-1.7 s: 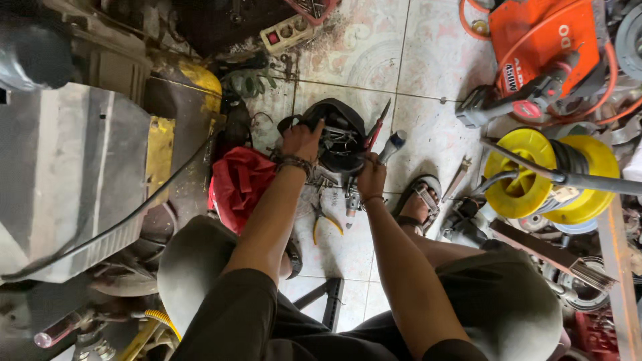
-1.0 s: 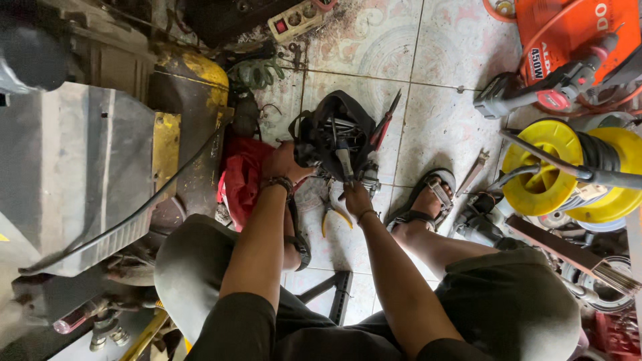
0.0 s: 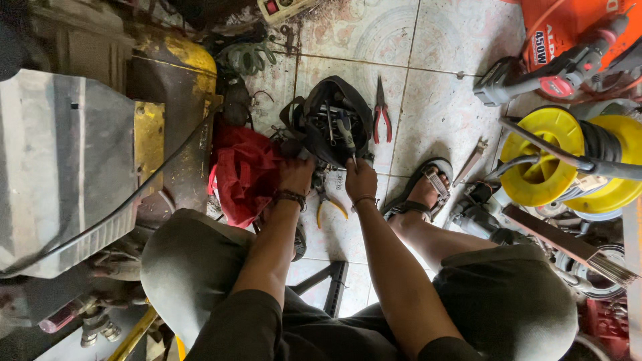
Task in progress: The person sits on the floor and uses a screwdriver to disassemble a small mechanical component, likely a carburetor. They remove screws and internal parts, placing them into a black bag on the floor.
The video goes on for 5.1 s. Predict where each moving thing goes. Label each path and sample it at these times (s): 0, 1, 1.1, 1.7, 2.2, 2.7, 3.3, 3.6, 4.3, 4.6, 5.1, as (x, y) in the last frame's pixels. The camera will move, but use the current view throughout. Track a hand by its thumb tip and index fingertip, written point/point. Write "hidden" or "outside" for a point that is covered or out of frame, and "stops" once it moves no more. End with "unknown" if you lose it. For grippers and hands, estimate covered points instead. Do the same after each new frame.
blue and gray screwdriver: (350, 142) (352, 138) (349, 136) (352, 137) (364, 122) (371, 134) (376, 138) (378, 139) (362, 135) (356, 136) (348, 152)
small square metal carburetor slide: hidden hidden hidden hidden (347, 138) (352, 157) (357, 159) (359, 161) (345, 157) (331, 142) (338, 132)
left hand: (305, 161)/(307, 170) (321, 113)/(315, 122) (321, 113)/(314, 124) (313, 127)/(312, 123) (342, 134)/(343, 138) (345, 158)/(347, 158) (329, 157)/(336, 160) (342, 178)/(337, 171) (347, 154)/(343, 148) (329, 138)/(327, 133) (333, 131)/(332, 126)
right hand: (351, 158)/(350, 165) (352, 157)/(351, 167) (350, 157)/(349, 167) (352, 157)/(349, 163) (353, 147)/(351, 147) (361, 162)/(363, 159) (363, 164)/(362, 164) (365, 163)/(365, 163) (353, 161)/(355, 163) (364, 166)/(359, 168) (351, 173)/(351, 162)

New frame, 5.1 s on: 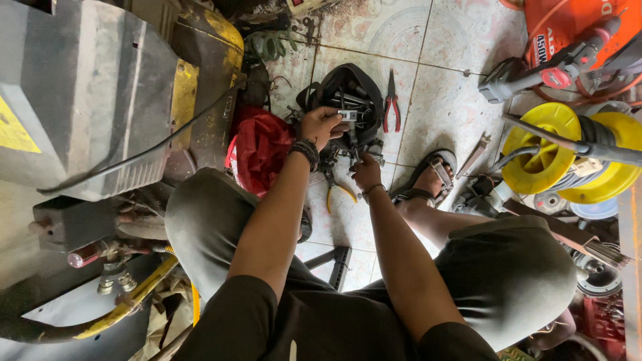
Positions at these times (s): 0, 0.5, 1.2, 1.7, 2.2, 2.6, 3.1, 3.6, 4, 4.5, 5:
small square metal carburetor slide: (347, 116) (358, 106) (370, 130) (369, 131) (372, 144) (373, 144) (346, 107) (334, 98) (344, 103) stops
left hand: (342, 115)/(341, 111) (351, 106)/(349, 102) (349, 115)/(354, 120) (359, 121)/(356, 143) (362, 133)/(363, 155) (368, 140)/(373, 150) (344, 110)/(346, 98) (330, 98)/(335, 78) (342, 109)/(345, 81) (344, 110)/(349, 84) (348, 110)/(353, 81)
right hand: (356, 162)/(356, 153) (374, 130)/(368, 135) (385, 127)/(378, 138) (382, 129)/(376, 143) (386, 128)/(384, 146) (381, 122)/(380, 139) (378, 90)/(378, 101) (346, 155)/(357, 147) (344, 146)/(348, 147) (337, 141)/(344, 141) (326, 133)/(335, 130)

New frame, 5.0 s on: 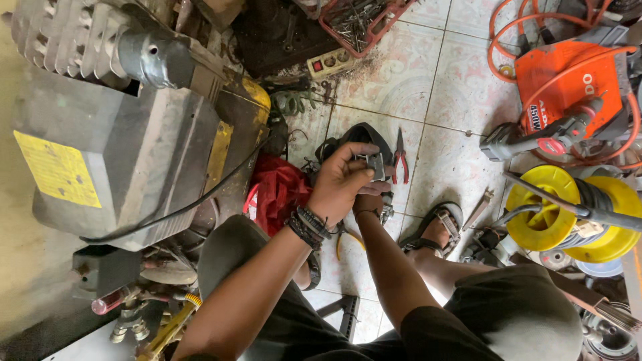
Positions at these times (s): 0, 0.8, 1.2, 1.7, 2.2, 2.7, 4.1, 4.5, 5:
blue and gray screwdriver: hidden (447, 165) (489, 235) (495, 233) (496, 233) (497, 235) (506, 250) (508, 251) (487, 263)
small square metal carburetor slide: (375, 166) (365, 176) (369, 184) (372, 186) (370, 185) (370, 185) (371, 192) stops
left hand: (377, 171)/(382, 147) (361, 174)/(368, 157) (366, 188)/(370, 169) (373, 188)/(373, 172) (372, 188)/(371, 172) (372, 189)/(372, 172) (368, 195)/(376, 182) (369, 195)/(375, 179) (368, 195)/(372, 178)
right hand: (342, 182)/(350, 179) (407, 169)/(412, 163) (448, 223)/(456, 218) (459, 218)/(469, 218) (458, 218)/(468, 216) (458, 219)/(469, 218) (462, 231)/(474, 229) (465, 234)/(477, 230) (446, 242)/(458, 241)

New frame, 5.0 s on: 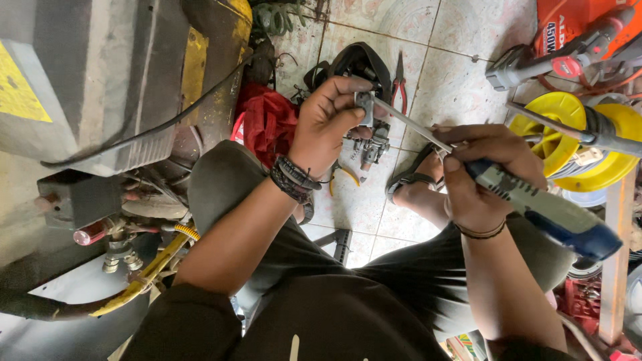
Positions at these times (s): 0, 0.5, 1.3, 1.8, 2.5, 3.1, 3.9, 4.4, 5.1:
blue and gray screwdriver: (492, 175) (490, 176) (489, 172) (515, 154) (530, 140) (526, 137) (524, 130) (486, 149) (519, 138)
small square metal carburetor slide: (364, 108) (366, 108) (367, 102) (371, 100) (374, 108) (373, 110) (374, 102) (372, 89) (371, 107)
left hand: (362, 112)/(367, 91) (365, 112)/(370, 91) (360, 111)/(369, 81) (363, 113)/(374, 77) (363, 117)/(378, 84) (363, 118)/(378, 87) (369, 113)/(372, 88) (368, 106)/(355, 89) (362, 113)/(372, 90)
right hand: (448, 155)/(461, 154) (452, 153)/(463, 152) (448, 151)/(459, 151) (472, 142)/(487, 138) (496, 132)/(509, 125) (487, 131)/(499, 123) (488, 127)/(496, 119) (459, 141)/(473, 136) (487, 134)/(494, 127)

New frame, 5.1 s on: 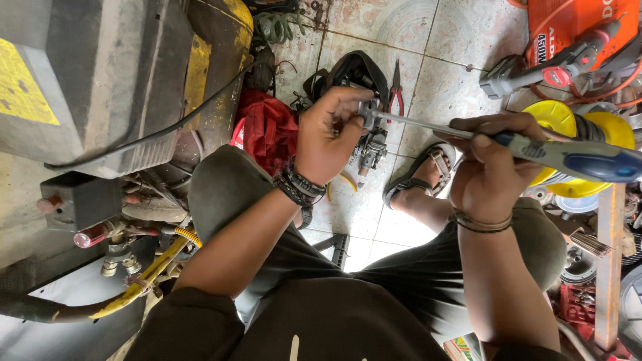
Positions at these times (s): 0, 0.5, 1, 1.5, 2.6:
blue and gray screwdriver: (510, 143) (518, 149) (508, 163) (524, 157) (530, 149)
small square metal carburetor slide: (368, 113) (366, 121) (362, 126) (368, 128) (373, 139)
left hand: (360, 118)/(369, 97) (353, 121)/(375, 103) (355, 125)/(379, 109) (352, 129)/(380, 115) (361, 133)/(373, 131)
right hand: (479, 139)/(486, 133) (486, 145)/(496, 138) (465, 150)/(477, 145) (475, 148)/(488, 143) (498, 153)/(504, 140)

